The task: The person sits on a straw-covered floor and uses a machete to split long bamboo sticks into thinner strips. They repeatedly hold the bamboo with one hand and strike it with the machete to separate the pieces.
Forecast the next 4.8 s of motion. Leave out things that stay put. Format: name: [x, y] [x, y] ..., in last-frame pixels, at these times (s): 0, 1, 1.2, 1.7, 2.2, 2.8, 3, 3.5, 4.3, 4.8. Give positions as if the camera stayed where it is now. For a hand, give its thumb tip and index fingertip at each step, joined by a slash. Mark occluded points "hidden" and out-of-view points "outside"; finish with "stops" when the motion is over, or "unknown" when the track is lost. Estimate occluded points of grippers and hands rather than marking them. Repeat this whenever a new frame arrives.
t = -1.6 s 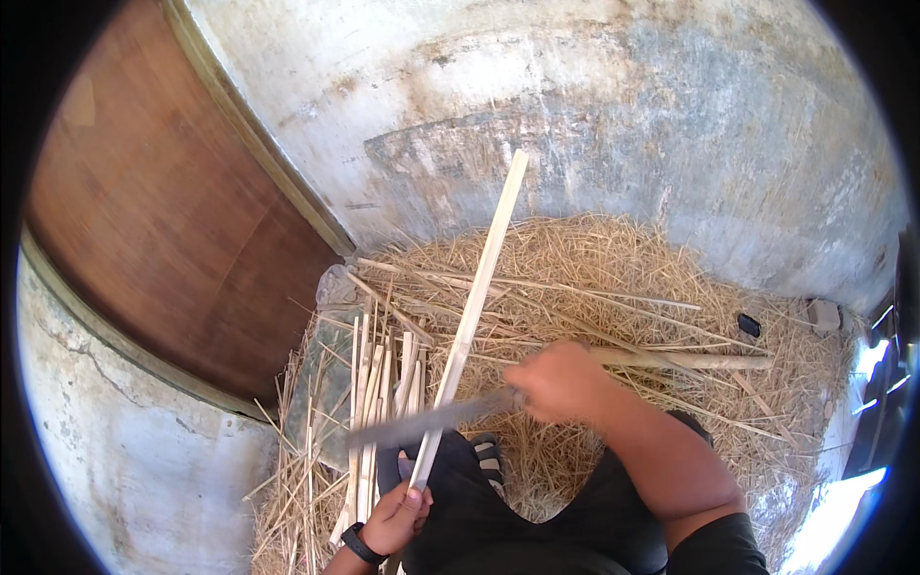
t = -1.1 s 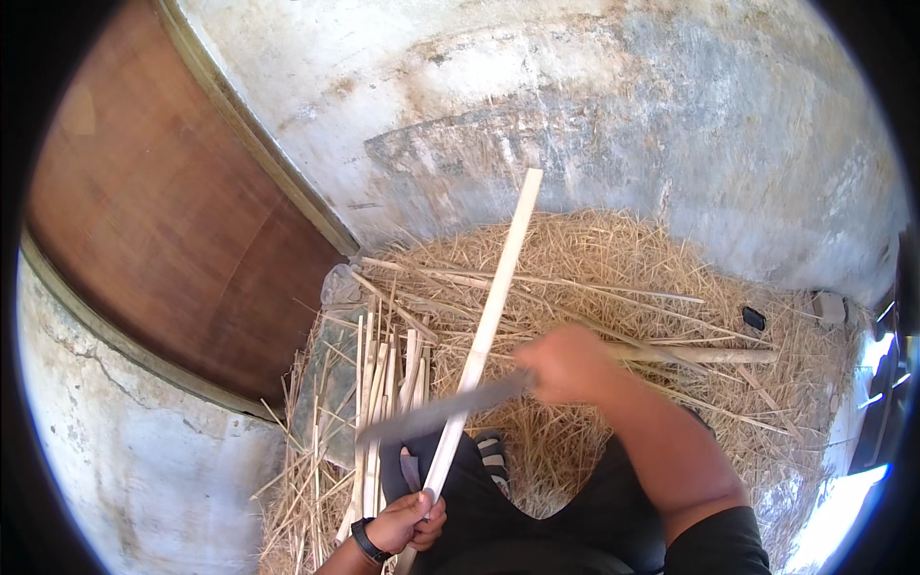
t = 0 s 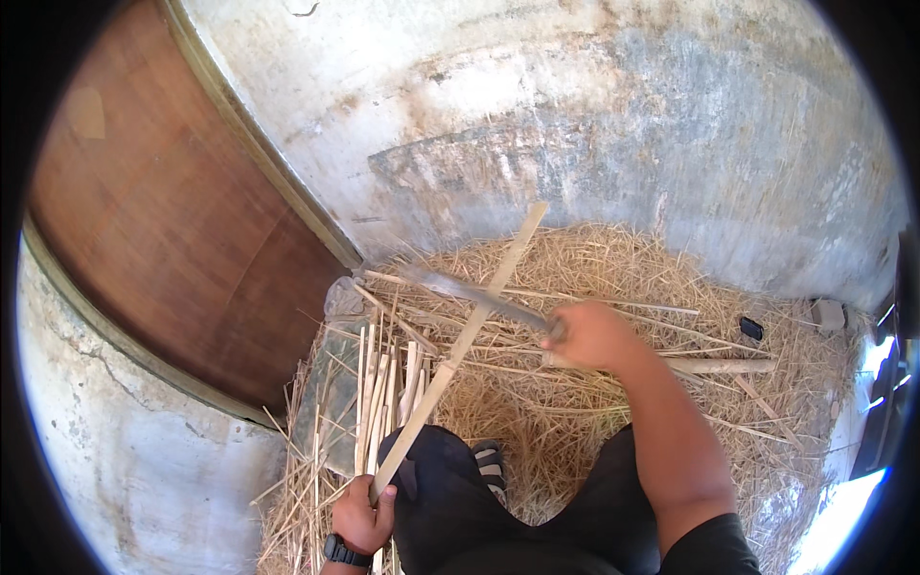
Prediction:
machete: [492, 303] [452, 411] [516, 264] [511, 285] [469, 368] [482, 359] [508, 294] [481, 347] [487, 310] [464, 396]
long pale bamboo strip: [453, 362] [468, 347] [479, 349] [469, 353] [460, 341] [493, 345] [478, 339] [475, 330] [479, 336] [482, 339]
left hand: [391, 489]/[373, 482] [407, 479]/[432, 511] [405, 484]/[424, 522] [397, 489]/[419, 519] [402, 481]/[426, 510] [417, 487]/[434, 510] [411, 490]/[423, 506] [412, 473]/[401, 471] [421, 483]/[413, 486] [419, 486]/[417, 492]
right hand: [547, 345]/[555, 334] [529, 385]/[527, 372] [566, 327]/[567, 319] [562, 332]/[566, 323] [532, 374]/[536, 364] [550, 359]/[559, 343] [562, 339]/[564, 329] [556, 357]/[560, 349] [545, 356]/[557, 343] [526, 398]/[536, 382]

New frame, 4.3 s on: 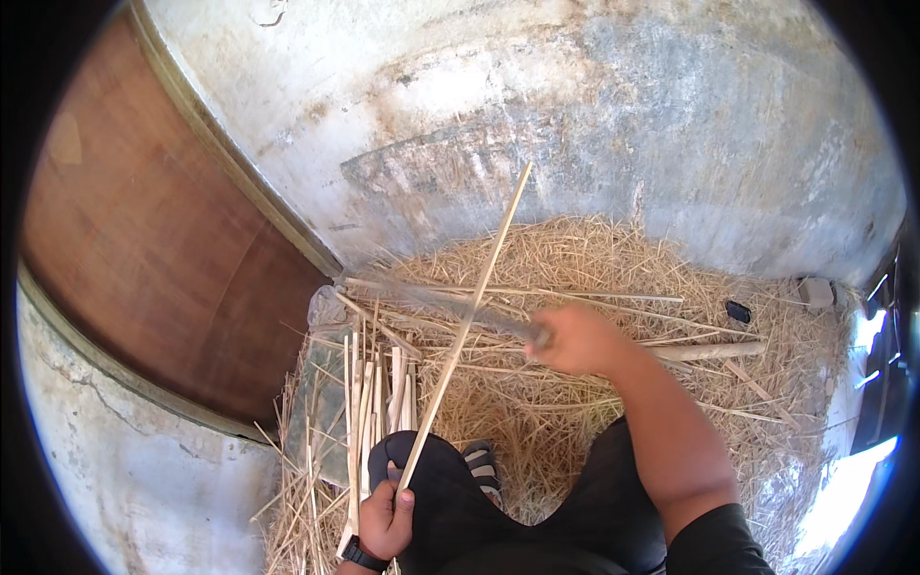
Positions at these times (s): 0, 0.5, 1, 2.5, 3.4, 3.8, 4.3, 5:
machete: [466, 312] [448, 400] [440, 423] [476, 314] [490, 252] [566, 233] [622, 244] [517, 242]
long pale bamboo strip: [460, 338] [464, 341] [451, 335] [456, 356] [428, 348] [505, 355] [467, 373] [395, 379]
left hand: [412, 490]/[405, 493] [410, 493]/[410, 499] [401, 488]/[406, 499] [385, 505]/[405, 537] [375, 482]/[400, 509] [390, 501]/[375, 469] [270, 527]/[253, 523] [184, 498]/[183, 454]
right hand: [528, 355]/[539, 341] [511, 399]/[520, 381] [506, 408]/[516, 383] [542, 339]/[547, 329] [505, 352]/[505, 351] [525, 302]/[516, 306] [591, 252]/[574, 260] [523, 318]/[542, 308]

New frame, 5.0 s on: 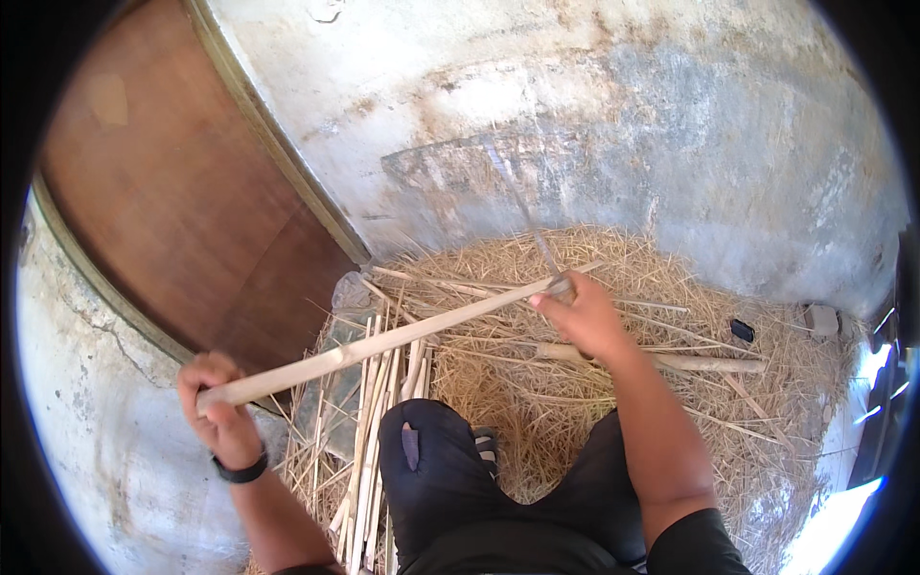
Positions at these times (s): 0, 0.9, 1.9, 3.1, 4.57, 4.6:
machete: [535, 234] [521, 305] [396, 325] [432, 335] [422, 338] [405, 351]
long pale bamboo strip: [424, 328] [404, 295] [424, 307] [444, 334] [453, 325] [452, 327]
left hand: [216, 409]/[218, 378] [158, 357]/[215, 321] [222, 331]/[249, 361] [253, 398]/[298, 420] [242, 382]/[285, 405] [242, 382]/[285, 405]
right hand: [535, 299]/[552, 295] [516, 346]/[531, 334] [450, 402]/[466, 379] [467, 390]/[473, 379] [475, 385]/[481, 375] [468, 395]/[473, 381]

